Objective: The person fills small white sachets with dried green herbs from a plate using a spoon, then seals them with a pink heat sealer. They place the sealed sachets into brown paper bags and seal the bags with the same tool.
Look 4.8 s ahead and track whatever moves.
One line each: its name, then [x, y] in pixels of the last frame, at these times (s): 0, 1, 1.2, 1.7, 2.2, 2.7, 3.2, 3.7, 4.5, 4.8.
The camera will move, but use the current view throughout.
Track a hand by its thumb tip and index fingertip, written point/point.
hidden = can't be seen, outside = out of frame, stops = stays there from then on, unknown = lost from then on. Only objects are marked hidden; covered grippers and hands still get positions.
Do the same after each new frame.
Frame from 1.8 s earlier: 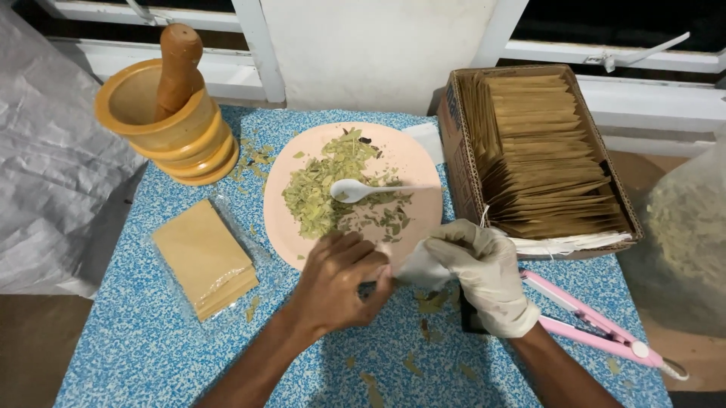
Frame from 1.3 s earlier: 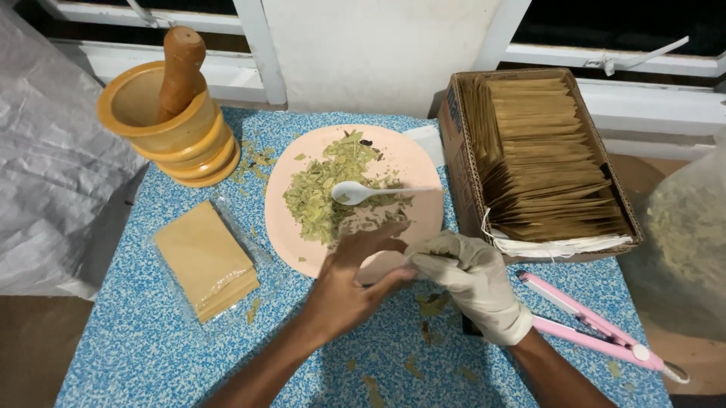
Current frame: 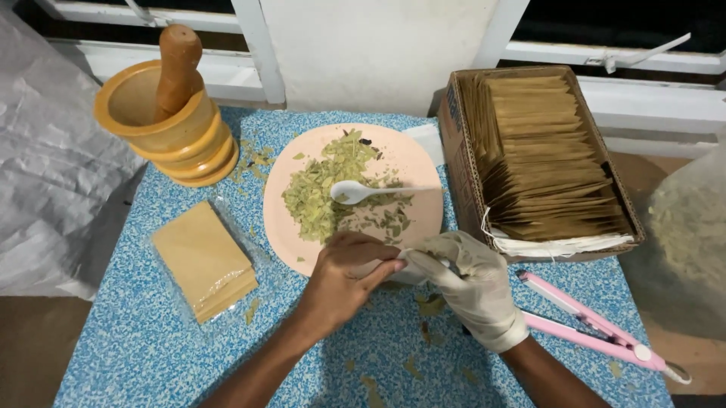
small white herb sachet: [404, 266] [402, 273] [403, 271] [405, 271] [410, 260] [420, 260] [424, 259] [420, 257] [400, 238] [401, 242]
pink heat sealer: [592, 329] [592, 329] [592, 329] [592, 329] [592, 329] [592, 329] [567, 323] [500, 331] [390, 256] [408, 254]
left hand: [397, 266]/[396, 257] [397, 271]/[397, 258] [396, 266]/[400, 256] [398, 267]/[402, 264] [394, 260]/[397, 253] [400, 263]/[399, 257] [404, 264]/[401, 258] [396, 262]/[400, 259] [375, 246]/[373, 233] [374, 250]/[377, 245]
right hand: [409, 260]/[410, 251] [406, 271]/[406, 257] [407, 267]/[407, 255] [412, 263]/[414, 257] [426, 280]/[420, 250] [548, 347]/[576, 281] [564, 346]/[581, 294] [565, 323]/[551, 286] [417, 280]/[446, 202] [409, 281]/[433, 221]

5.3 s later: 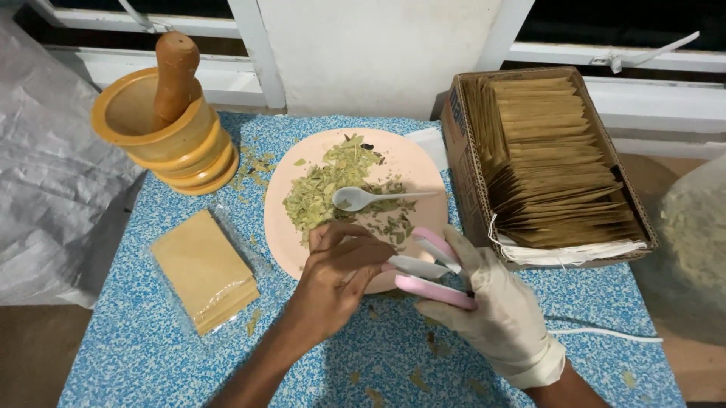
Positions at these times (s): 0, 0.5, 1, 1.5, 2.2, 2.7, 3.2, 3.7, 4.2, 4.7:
small white herb sachet: [415, 267] [416, 270] [417, 270] [416, 272] [405, 284] [396, 273] [403, 280] stops
pink heat sealer: [439, 273] [431, 283] [443, 284] [443, 280] [439, 283] [441, 276] [449, 273] [449, 273] [449, 273] [456, 272]
left hand: [384, 267]/[393, 259] [390, 269]/[392, 267] [392, 273]/[395, 265] [393, 279]/[397, 268] [396, 278]/[397, 270] [406, 286]/[402, 224] [406, 278]/[407, 247] [405, 275]/[401, 251] [401, 274]/[397, 256] [400, 271]/[396, 258]
right hand: [421, 306]/[446, 226] [412, 302]/[418, 242] [412, 301]/[424, 250] [415, 298]/[430, 256] [421, 295]/[415, 259] [423, 292]/[415, 259] [421, 293]/[423, 252] [425, 286]/[418, 250] [425, 296]/[415, 245] [421, 292]/[430, 260]

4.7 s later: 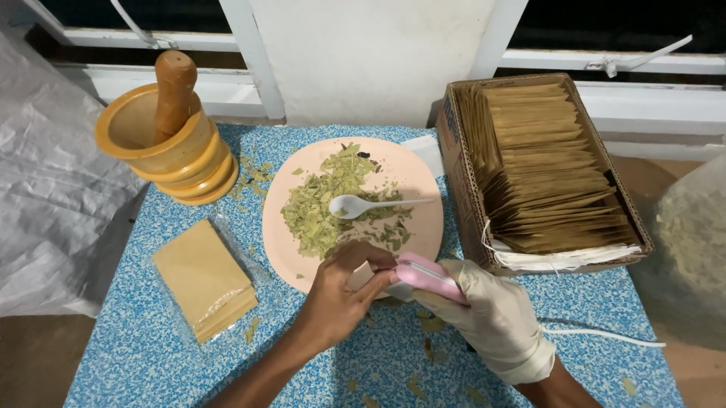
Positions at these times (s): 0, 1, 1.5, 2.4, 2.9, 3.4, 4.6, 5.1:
right hand: [415, 299]/[424, 267] [416, 296]/[422, 262] [420, 294]/[417, 257] [419, 293]/[417, 260] [420, 292]/[418, 261] [425, 294]/[447, 293] [423, 290]/[426, 275] [423, 291]/[416, 267]

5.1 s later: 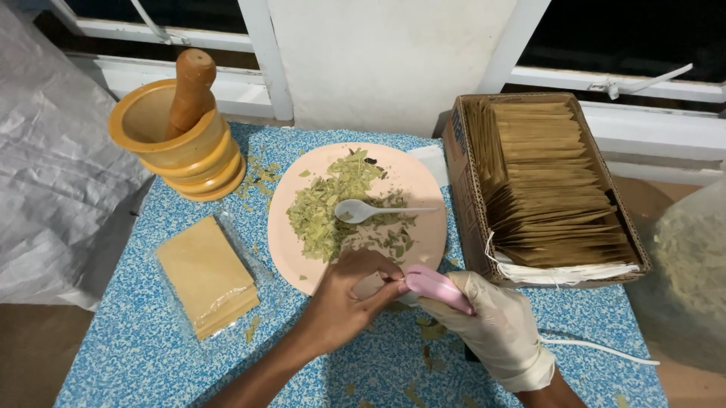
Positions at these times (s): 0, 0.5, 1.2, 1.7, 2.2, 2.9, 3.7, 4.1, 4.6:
small white herb sachet: [408, 296] [409, 296] [407, 296] [406, 297] [424, 282] [420, 272] [409, 259] [400, 248] [410, 247]
pink heat sealer: [439, 289] [439, 289] [439, 289] [438, 288] [450, 293] [559, 333] [590, 365] stops
left hand: [402, 290]/[400, 278] [401, 290]/[400, 279] [401, 290]/[399, 279] [402, 289]/[399, 279] [407, 289]/[406, 276] [398, 279]/[400, 266] [387, 265]/[386, 257] [379, 253]/[376, 247] [394, 270]/[372, 230]
right hand: [424, 298]/[420, 274] [427, 297]/[422, 272] [426, 297]/[434, 271] [422, 302]/[432, 276] [426, 314]/[439, 270] [538, 356]/[562, 298] [498, 348]/[534, 275] [379, 271]/[391, 219] [398, 263]/[395, 245]

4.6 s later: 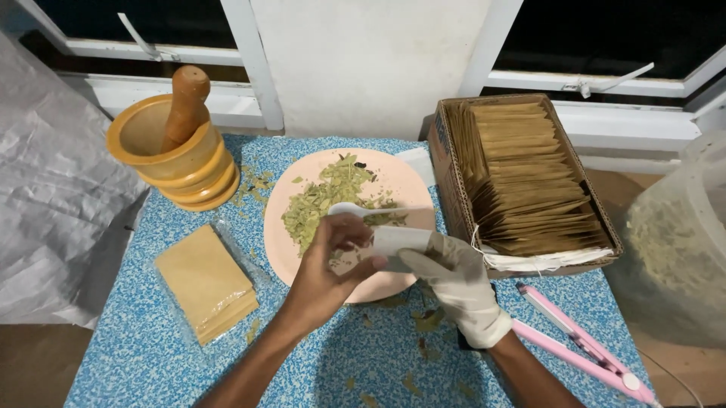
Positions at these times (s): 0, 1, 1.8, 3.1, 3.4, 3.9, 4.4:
small white herb sachet: [400, 241] [341, 226] [329, 217] [334, 229] [340, 233] [359, 248] [372, 256]
brown paper bag: hidden hidden hidden [284, 336] [342, 329] [389, 323] [380, 300]
left hand: [386, 263]/[364, 228] [346, 239]/[345, 237] [326, 229]/[328, 226] [335, 238]/[331, 239] [345, 245]/[341, 243] [366, 264]/[364, 260] [375, 270]/[370, 272]
right hand: [390, 257]/[386, 240] [348, 301]/[340, 292] [242, 312]/[230, 312] [325, 331]/[302, 320] [381, 313]/[392, 316] [404, 284]/[395, 282] [403, 275]/[397, 275]

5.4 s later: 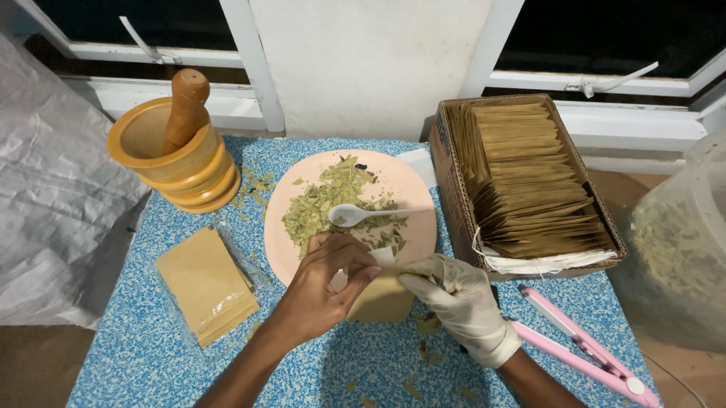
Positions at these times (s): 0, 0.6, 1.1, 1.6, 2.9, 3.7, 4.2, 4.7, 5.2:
small white herb sachet: [372, 262] [372, 261] [372, 263] [374, 265] [372, 265] [347, 256] [351, 273] [348, 275] [351, 266]
brown paper bag: [381, 297] [379, 300] [382, 294] [383, 295] [393, 295] [373, 246] [380, 227] [375, 217] [378, 222]
left hand: [377, 274]/[375, 273] [379, 277]/[375, 271] [381, 279]/[374, 273] [382, 283]/[377, 275] [379, 278]/[380, 274] [380, 264]/[360, 246] [373, 268]/[365, 265] stops
right hand: [403, 281]/[398, 268] [405, 281]/[399, 269] [403, 282]/[397, 266] [408, 276]/[400, 273] [395, 283]/[432, 289] [382, 272]/[400, 274] [391, 272]/[401, 263] [387, 266]/[396, 268] [406, 255]/[390, 244]

